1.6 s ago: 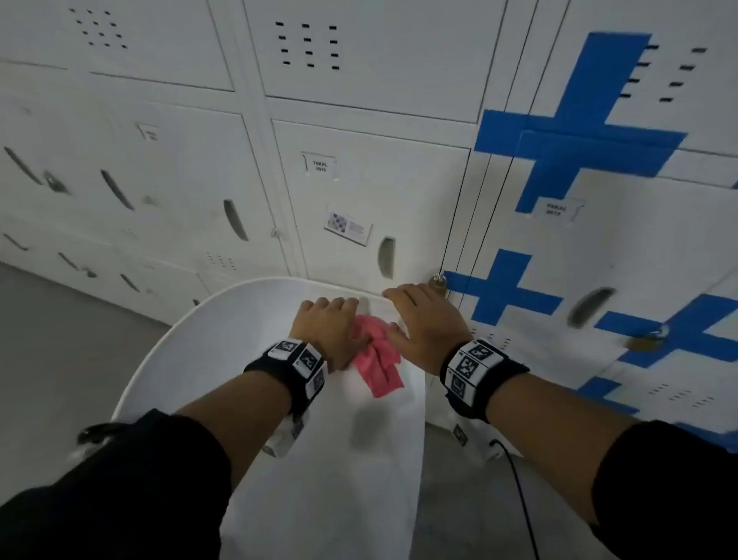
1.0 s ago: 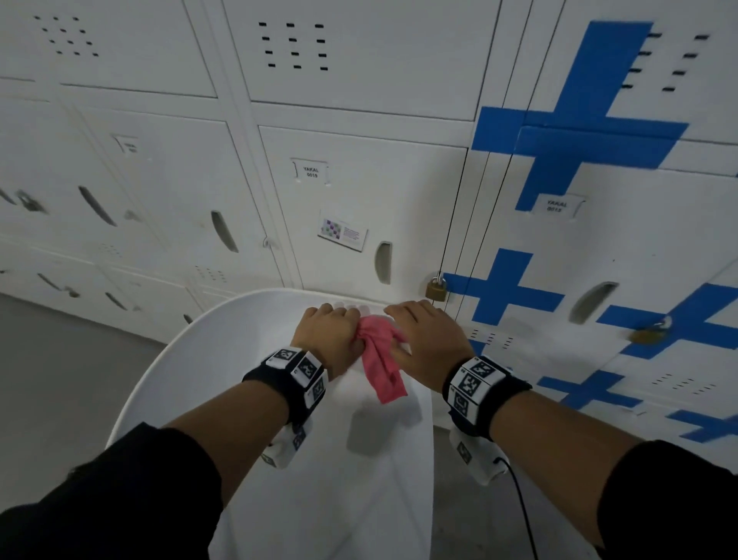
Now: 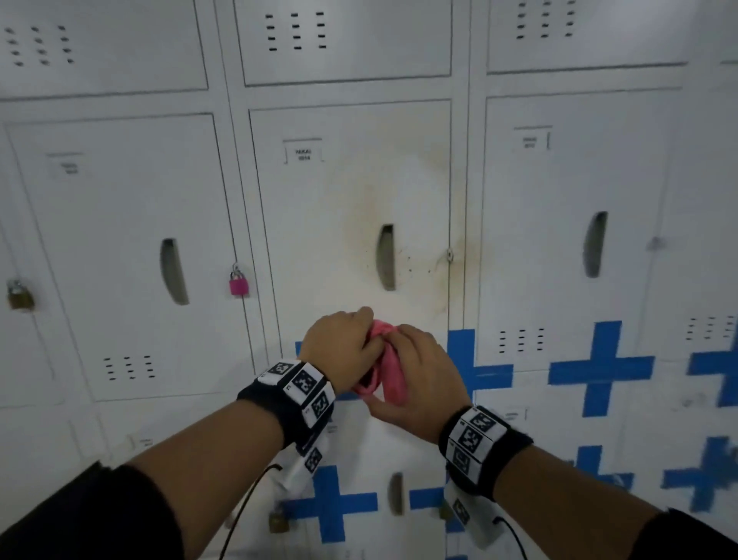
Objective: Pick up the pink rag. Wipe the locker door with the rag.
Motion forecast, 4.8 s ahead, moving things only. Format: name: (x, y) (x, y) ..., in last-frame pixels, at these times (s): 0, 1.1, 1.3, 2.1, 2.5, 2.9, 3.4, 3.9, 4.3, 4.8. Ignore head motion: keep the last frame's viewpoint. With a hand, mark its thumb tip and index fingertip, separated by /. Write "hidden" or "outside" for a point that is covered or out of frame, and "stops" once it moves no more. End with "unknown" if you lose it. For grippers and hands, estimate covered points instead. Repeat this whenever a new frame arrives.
pink rag: (385, 365) (421, 228) (413, 209) (406, 220) (411, 242) (396, 193) (398, 214) (404, 243) (384, 178) (393, 220)
left hand: (382, 334)/(365, 338) (354, 290)/(338, 235) (353, 301)/(317, 229) (370, 311)/(320, 235) (370, 310)/(319, 232) (371, 312)/(317, 233) (366, 330)/(322, 252) (367, 328)/(321, 250) (350, 301)/(326, 255) (346, 299)/(325, 255)
right hand: (362, 398)/(380, 337) (417, 250)/(430, 211) (407, 224)/(423, 191) (396, 248)/(403, 211) (412, 271)/(409, 234) (399, 214)/(401, 179) (398, 245)/(396, 206) (408, 277)/(404, 235) (390, 213)/(382, 166) (399, 255)/(388, 216)

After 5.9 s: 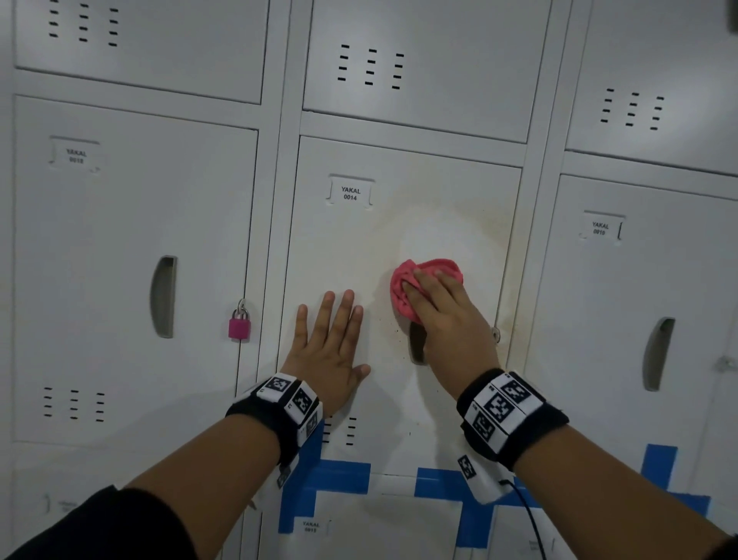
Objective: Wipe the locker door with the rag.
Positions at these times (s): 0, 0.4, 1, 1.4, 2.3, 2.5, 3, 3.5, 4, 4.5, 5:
pink rag: (420, 286) (417, 230) (412, 295) (410, 244) (415, 251) (398, 268) (397, 342) (383, 253) (391, 308) (411, 365) (444, 290)
left hand: (368, 363)/(354, 304) (371, 361)/(353, 304) (371, 361)/(354, 303) (371, 363)/(353, 302) (370, 366)/(352, 304) (370, 364)/(352, 304) (371, 363)/(350, 302) (372, 362)/(351, 304) (371, 368)/(369, 312) stops
right hand: (426, 332)/(414, 289) (418, 269)/(412, 221) (424, 327)/(404, 293) (414, 279)/(408, 231) (419, 281)/(412, 238) (407, 304)/(392, 262) (413, 363)/(377, 347) (387, 280)/(374, 245) (401, 332)/(380, 303) (423, 394)/(389, 382) (453, 319)/(443, 283)

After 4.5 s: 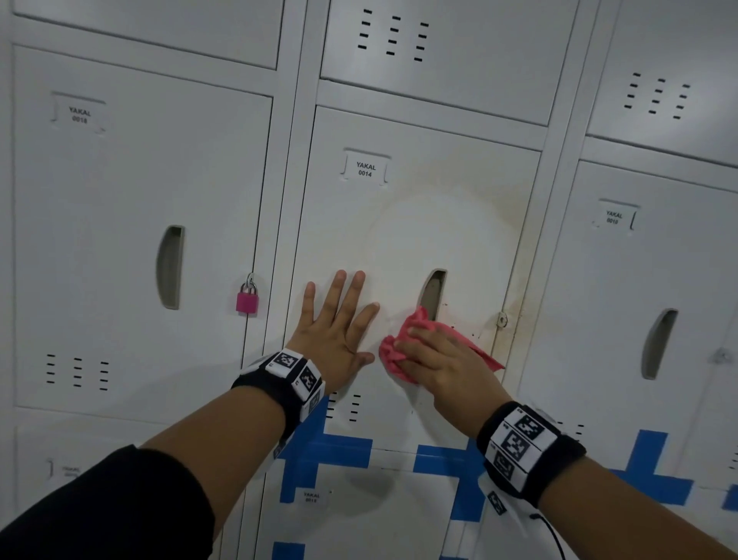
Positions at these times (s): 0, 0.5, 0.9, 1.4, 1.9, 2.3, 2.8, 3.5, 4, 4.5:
pink rag: (417, 345) (454, 272) (441, 338) (466, 289) (449, 341) (463, 301) (440, 350) (398, 325) (436, 394) (465, 331)
left hand: (373, 351)/(370, 294) (372, 349)/(372, 292) (373, 349)/(372, 291) (374, 349)/(373, 292) (374, 350)/(374, 292) (375, 349)/(374, 292) (374, 350)/(374, 292) (364, 392)/(372, 294) (359, 386)/(372, 290) (357, 387)/(371, 291)
right hand: (428, 374)/(395, 361) (462, 302)/(453, 265) (450, 369)/(439, 331) (479, 322)/(472, 276) (454, 375)/(450, 331) (479, 326)/(475, 287) (443, 384)/(444, 340) (400, 354)/(394, 319) (432, 419)/(406, 402) (471, 362)/(466, 319)

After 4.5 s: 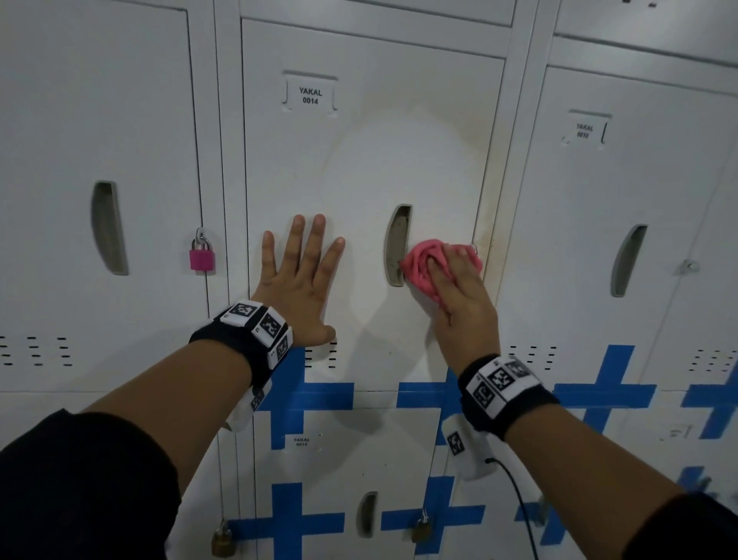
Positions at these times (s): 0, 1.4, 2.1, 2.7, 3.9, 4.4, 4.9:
pink rag: (436, 267) (389, 247) (395, 222) (400, 256) (388, 249) (392, 268) (418, 213)
right hand: (445, 298)/(436, 254) (394, 278)/(399, 250) (385, 253)/(401, 248) (399, 258)/(400, 265) (393, 264)/(393, 265) (407, 284)/(401, 282) (420, 234)/(415, 226)

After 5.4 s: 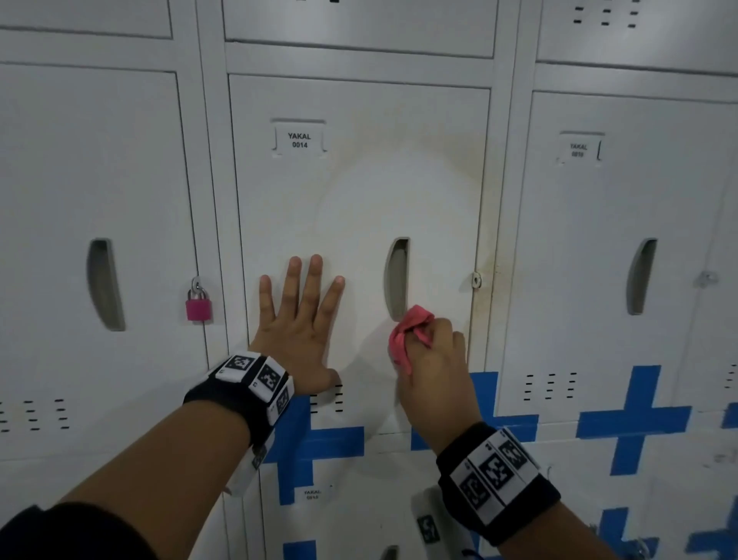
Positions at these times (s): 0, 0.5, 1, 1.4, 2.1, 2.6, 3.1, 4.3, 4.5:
pink rag: (408, 335) (396, 256) (392, 302) (434, 300) (391, 295) (419, 252) (381, 330) (396, 316) (422, 256)
right hand: (416, 362)/(405, 347) (398, 284)/(403, 270) (388, 310)/(399, 296) (440, 300)/(435, 312) (391, 307)/(399, 300) (426, 273)/(416, 237) (391, 344)/(382, 331) (400, 323)/(398, 322) (426, 263)/(415, 247)

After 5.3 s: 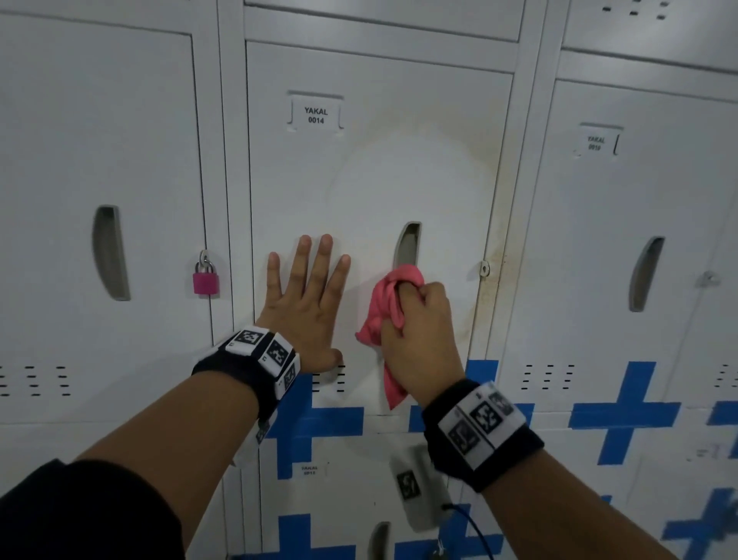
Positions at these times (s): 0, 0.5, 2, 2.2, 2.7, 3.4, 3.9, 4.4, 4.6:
pink rag: (390, 312) (395, 323) (376, 252) (365, 315) (437, 209) (437, 202) (352, 251) (404, 213) (376, 280)
right hand: (392, 315)/(390, 298) (394, 313)/(396, 318) (385, 268)/(381, 244) (376, 334)/(366, 311) (445, 233)/(441, 210) (434, 219)/(441, 199) (349, 261)/(351, 238) (421, 234)/(409, 201) (379, 293)/(375, 269)

